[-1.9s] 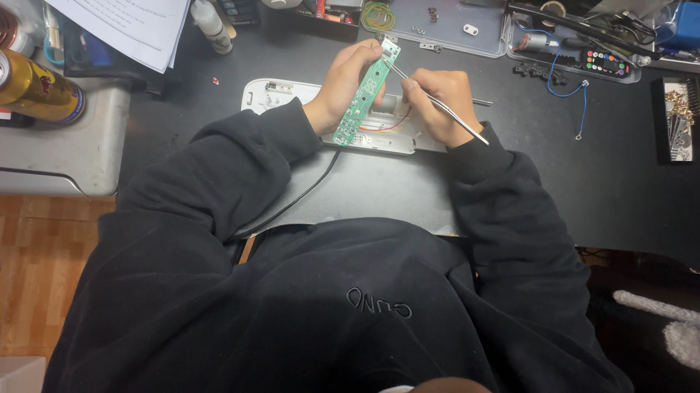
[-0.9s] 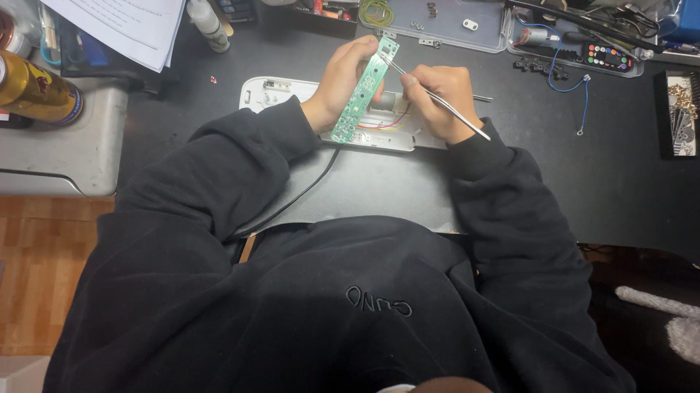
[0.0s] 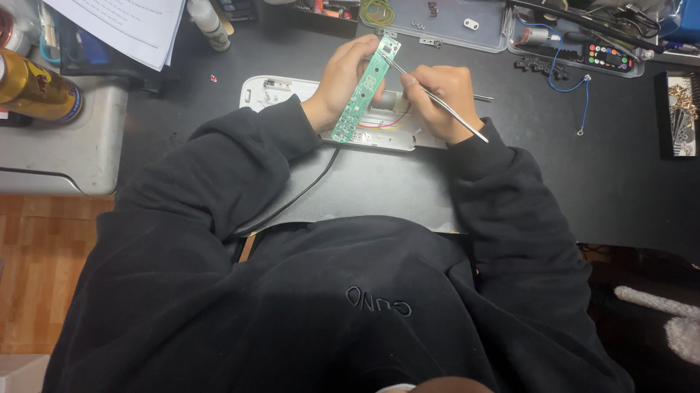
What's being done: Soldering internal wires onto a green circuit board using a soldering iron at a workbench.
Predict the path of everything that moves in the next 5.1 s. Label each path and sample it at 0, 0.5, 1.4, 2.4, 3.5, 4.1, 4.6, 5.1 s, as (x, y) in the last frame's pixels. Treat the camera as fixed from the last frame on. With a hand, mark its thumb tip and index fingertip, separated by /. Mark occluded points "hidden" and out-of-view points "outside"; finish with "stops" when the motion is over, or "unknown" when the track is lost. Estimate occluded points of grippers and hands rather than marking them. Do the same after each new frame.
left hand: (378, 43)/(375, 65) (379, 42)/(375, 65) (372, 35)/(399, 51) (372, 37)/(399, 48) (372, 41)/(397, 52) (377, 41)/(391, 51) stops
right hand: (408, 76)/(412, 102) (408, 77)/(414, 102) (411, 77)/(425, 104) (410, 78)/(430, 103) (412, 75)/(428, 106) (412, 75)/(427, 107) (415, 76)/(418, 107) (412, 77)/(418, 108)

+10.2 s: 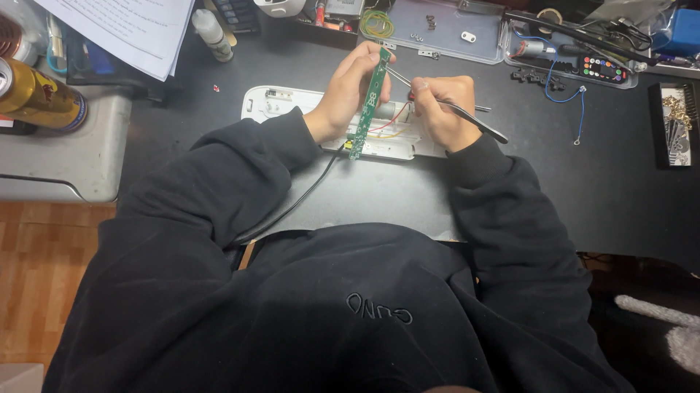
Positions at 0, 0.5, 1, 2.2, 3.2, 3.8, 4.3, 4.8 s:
long metal tweezers: (447, 105) (449, 105) (448, 103) (443, 103) (444, 103) (437, 108) (428, 124) (428, 125)
right hand: (418, 79)/(423, 117) (422, 81)/(425, 119) (420, 77)/(422, 120) (426, 82)/(422, 126) (422, 81)/(426, 128) (417, 92)/(421, 127) (398, 112)/(421, 126) (398, 110)/(421, 127)

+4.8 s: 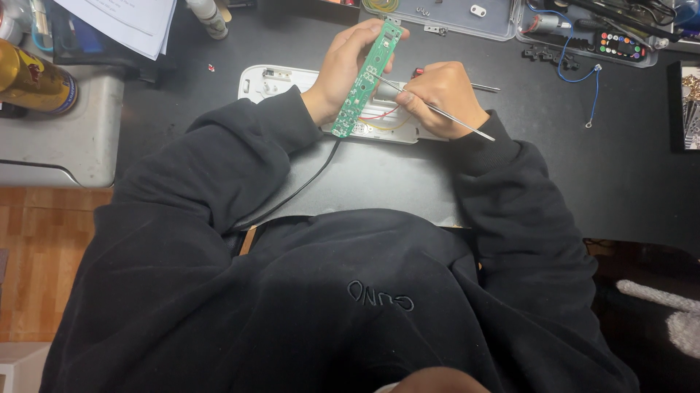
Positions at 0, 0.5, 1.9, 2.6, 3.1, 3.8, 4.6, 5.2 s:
long green circuit board: (366, 79) (369, 79) (372, 64) (383, 54) (371, 45) (374, 47) (376, 50) (378, 54)
long metal tweezers: (433, 107) (434, 106) (435, 114) (453, 84) (430, 107) stops
left hand: (377, 25)/(407, 38) (384, 29)/(382, 46) (383, 12)/(392, 34) (383, 32)/(419, 24) (373, 23)/(374, 49) (375, 22)/(412, 20) (380, 25)/(415, 23) (383, 29)/(420, 23)
right hand: (402, 90)/(426, 109) (405, 89)/(423, 108) (408, 106)/(431, 110) (442, 73)/(430, 97) (403, 93)/(425, 107) (403, 86)/(418, 105) (411, 101)/(426, 108) (407, 109)/(422, 110)

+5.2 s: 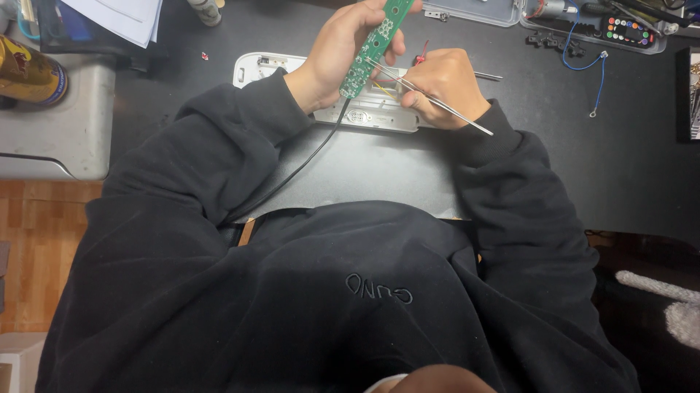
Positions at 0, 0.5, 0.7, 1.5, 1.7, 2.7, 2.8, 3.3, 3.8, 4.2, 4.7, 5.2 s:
long green circuit board: (377, 40) (381, 41) (383, 42) (368, 64) (370, 59) (429, 57) (436, 53) (422, 26) (414, 23) (411, 29) (401, 21) (391, 11)
long metal tweezers: (430, 97) (433, 98) (434, 97) (441, 80) (446, 82) (491, 74) (501, 70) (497, 73) (437, 103) (426, 100) (407, 92) (411, 85)
left hand: (382, 14)/(421, 7) (384, 17)/(422, 10) (388, 17)/(423, 15) (378, 29)/(421, 10) (387, 24)/(418, 11) (417, 109)/(441, 86) (413, 119)/(450, 75) (400, 57)/(407, 46) (403, 55)/(413, 44) (403, 41)/(401, 58) (391, 29)/(392, 48) (381, 19)/(375, 46)
right hand: (407, 98)/(422, 99) (408, 98)/(425, 98) (412, 97)/(426, 99) (426, 78)/(423, 89) (430, 75)/(421, 85) (486, 14)/(473, 45) (499, 8)/(486, 41) (509, 27)/outside (423, 100)/(427, 67) (402, 68)/(429, 81) (382, 68)/(400, 52) (417, 52)/(399, 57)

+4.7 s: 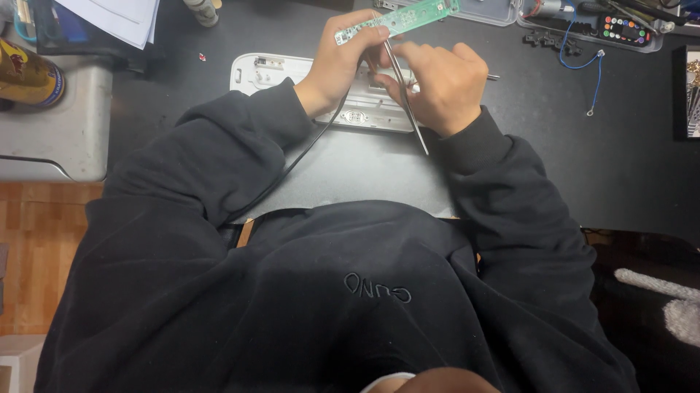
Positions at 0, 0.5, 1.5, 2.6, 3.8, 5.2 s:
left hand: (387, 29)/(388, 48) (377, 20)/(371, 47) (389, 26)/(393, 43) outside/(394, 46) (360, 7)/(383, 47) (361, 7)/(387, 45)
right hand: (378, 68)/(396, 53) (413, 52)/(395, 57) (400, 67)/(419, 86) stops

